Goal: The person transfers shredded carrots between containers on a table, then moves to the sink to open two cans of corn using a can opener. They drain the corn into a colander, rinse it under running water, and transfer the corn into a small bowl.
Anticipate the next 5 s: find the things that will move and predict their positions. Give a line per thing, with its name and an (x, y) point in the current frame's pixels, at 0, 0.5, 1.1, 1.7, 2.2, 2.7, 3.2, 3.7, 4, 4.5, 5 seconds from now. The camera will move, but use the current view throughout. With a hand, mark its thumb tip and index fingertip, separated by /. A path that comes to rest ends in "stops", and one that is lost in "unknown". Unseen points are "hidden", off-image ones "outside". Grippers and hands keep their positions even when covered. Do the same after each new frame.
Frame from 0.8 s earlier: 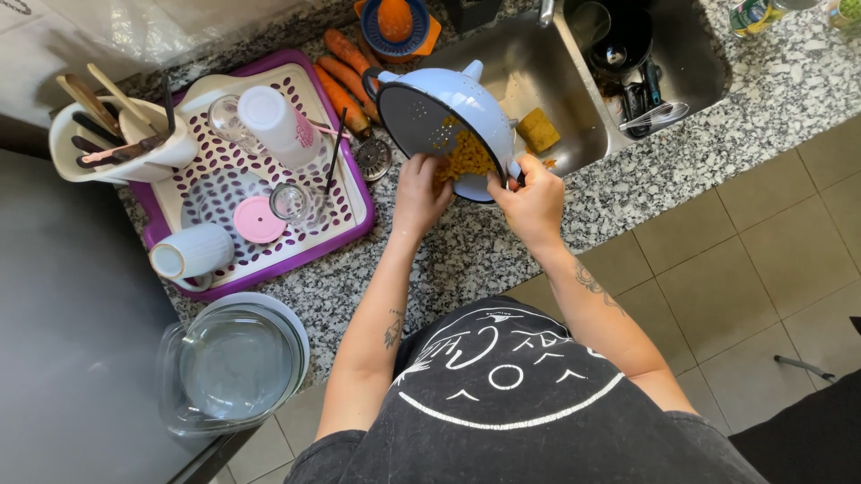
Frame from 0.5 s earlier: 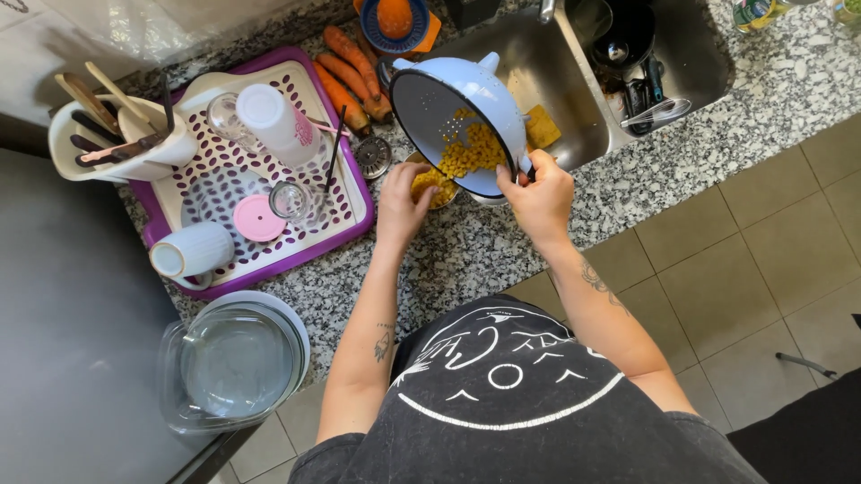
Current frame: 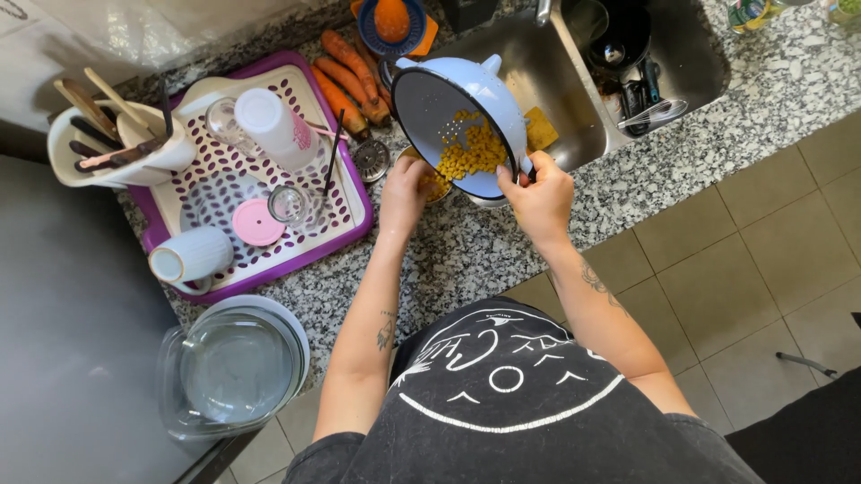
light blue colander: (459, 128) (446, 125) (453, 120) (455, 119) (440, 124) (434, 129) (437, 127) (465, 116) (466, 119) (489, 119) (507, 116)
yellow corn kernels: (465, 155) (457, 150) (399, 173) (449, 156) (427, 141) (428, 152) (428, 163) (428, 174) stops
left hand: (436, 186)/(431, 175) (482, 138)/(454, 113) (497, 122)/(490, 97) (488, 169)/(480, 139) (457, 171)/(457, 162) (449, 171)/(446, 155) (450, 176)/(450, 166) (430, 179)/(428, 170) (440, 176)/(436, 168) (447, 258)/(440, 245) (466, 209)/(462, 202)
right hand: (501, 169)/(520, 181) (493, 167)/(513, 174) (499, 165)/(514, 169) (502, 169)/(515, 170) (489, 170)/(504, 177) (478, 173)/(499, 179) (483, 170)/(503, 179) (511, 165)/(528, 175) (515, 167)/(530, 176) (535, 164)/(551, 174) (550, 170)/(565, 177)

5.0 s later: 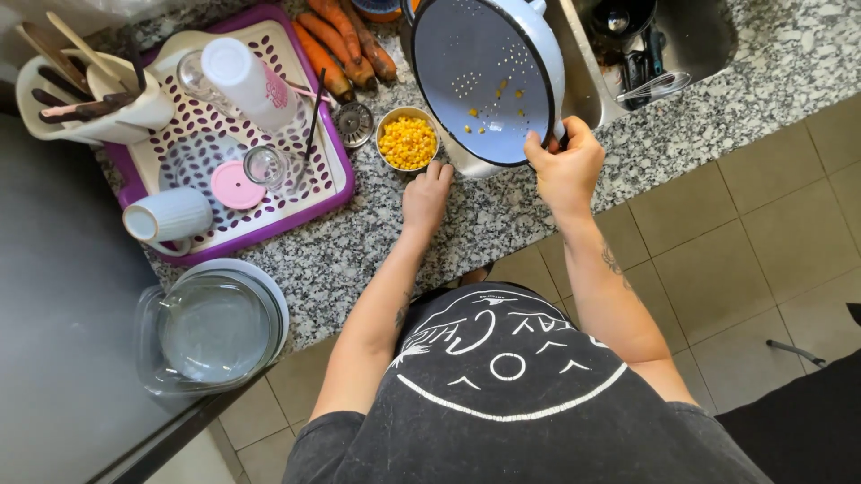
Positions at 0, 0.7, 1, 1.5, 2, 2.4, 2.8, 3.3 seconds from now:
light blue colander: (487, 78) (441, 74) (425, 81) (419, 85) (428, 83) (502, 68) (503, 81) (487, 70)
left hand: (450, 181)/(445, 173) (438, 106)/(433, 88) (454, 125)/(451, 115) (430, 141)/(432, 134) (414, 148)/(416, 144) (421, 157)/(422, 151) (440, 100)/(440, 91) (430, 180)/(408, 91)
right hand: (531, 138)/(546, 146) (488, 131)/(504, 131) (475, 133)/(496, 134) (476, 136)/(493, 142) (484, 135)/(501, 140) (535, 127)/(546, 124) (537, 129)/(550, 126) (501, 122)/(512, 123)

